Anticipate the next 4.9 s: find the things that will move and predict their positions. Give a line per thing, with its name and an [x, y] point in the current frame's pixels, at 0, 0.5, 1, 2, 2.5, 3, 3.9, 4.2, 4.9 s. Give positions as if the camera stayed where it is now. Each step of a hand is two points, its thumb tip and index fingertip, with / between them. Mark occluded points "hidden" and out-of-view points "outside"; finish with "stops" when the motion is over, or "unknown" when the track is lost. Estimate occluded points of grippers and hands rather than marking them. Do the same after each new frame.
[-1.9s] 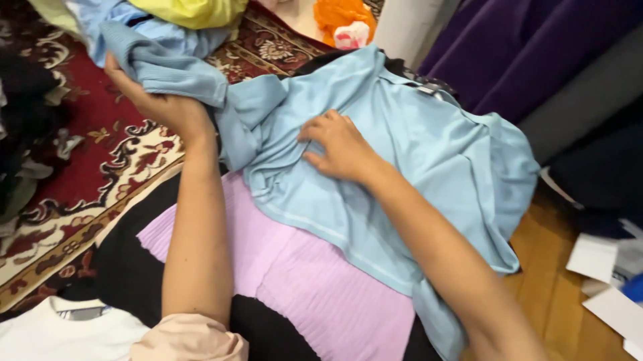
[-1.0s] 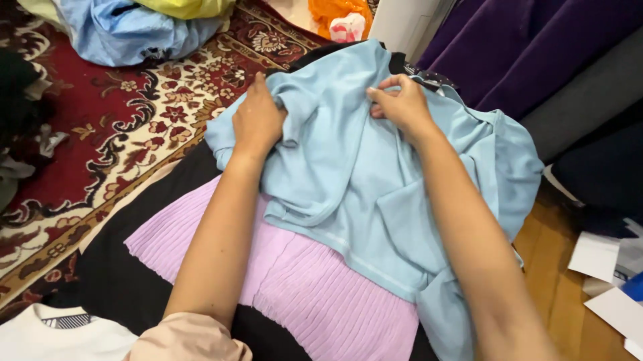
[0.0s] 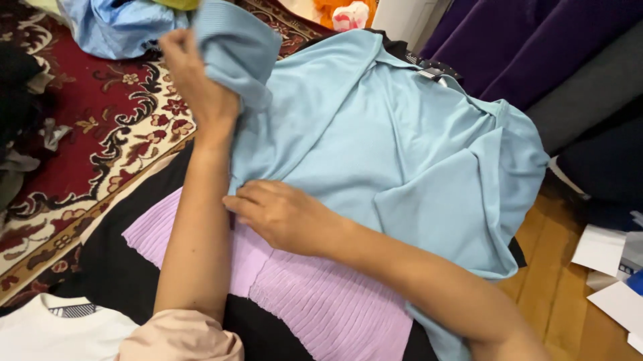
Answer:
light blue long-sleeved cardigan: [377, 165] [371, 172] [359, 164] [344, 153] [343, 166] [346, 162] [338, 159] [331, 160] [322, 158]
left hand: [214, 45]/[206, 32] [293, 82]/[296, 34] [183, 80]/[195, 61] [423, 215]/[426, 196] [424, 159]/[428, 129] [589, 275]/[610, 223] [520, 219]/[513, 223] [447, 134]/[447, 134] [302, 72]/[297, 45]
right hand: [244, 206]/[233, 197] [334, 60]/[336, 53] [437, 84]/[445, 85] [495, 208]/[510, 196] [573, 203]/[564, 206] outside outside [602, 250]/[605, 252] [505, 177]/[520, 181]

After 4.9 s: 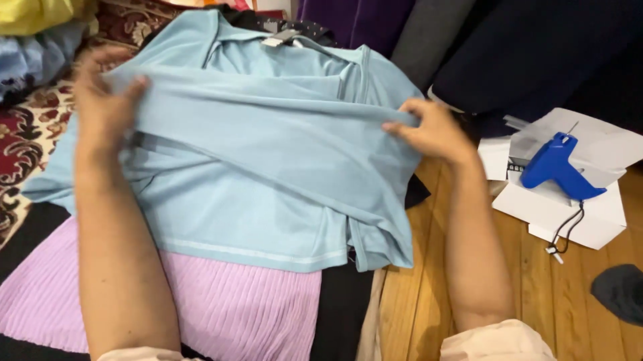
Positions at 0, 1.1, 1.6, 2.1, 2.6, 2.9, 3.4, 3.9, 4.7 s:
light blue long-sleeved cardigan: [246, 150] [248, 147] [251, 146] [244, 149] [454, 216] stops
long dark gray garment: [620, 294] [620, 294] [620, 294] [620, 294] [620, 294] [620, 294] [620, 294] outside [616, 306]
left hand: [142, 79]/[119, 51] [225, 58]/[226, 56] [256, 47]/[245, 34] [252, 105]/[251, 84] [268, 196]/[246, 152] [382, 267]/[385, 222] outside outside/[638, 223] [569, 324]/[563, 322]
right hand: [382, 124]/[398, 124] [356, 76]/[352, 67] [315, 66]/[324, 54] [325, 79]/[329, 68] [359, 268]/[359, 222] [415, 288]/[418, 246] outside outside outside

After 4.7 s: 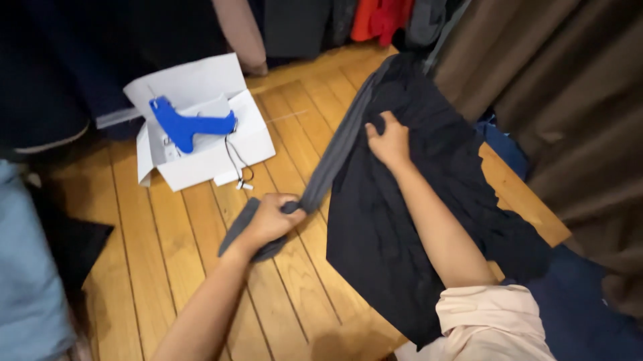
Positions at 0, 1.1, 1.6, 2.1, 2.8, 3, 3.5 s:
long dark gray garment: [327, 170] [291, 165] [305, 175] [246, 200] [248, 208] [254, 212] [221, 223]
black garment: [412, 201] [389, 206] [397, 215] [392, 220] [399, 214] [405, 210] [395, 225]
left hand: [303, 212]/[296, 215] [335, 136]/[326, 121] [308, 160]/[304, 166] [204, 194]/[197, 193] [284, 198]/[289, 192] [235, 212]/[242, 206] [321, 214]/[321, 180]
right hand: [370, 123]/[377, 115] [355, 148]/[353, 122] [416, 114]/[409, 98] [394, 112]/[393, 100] [390, 99]/[382, 88] [405, 100]/[406, 89] [323, 180]/[315, 147]

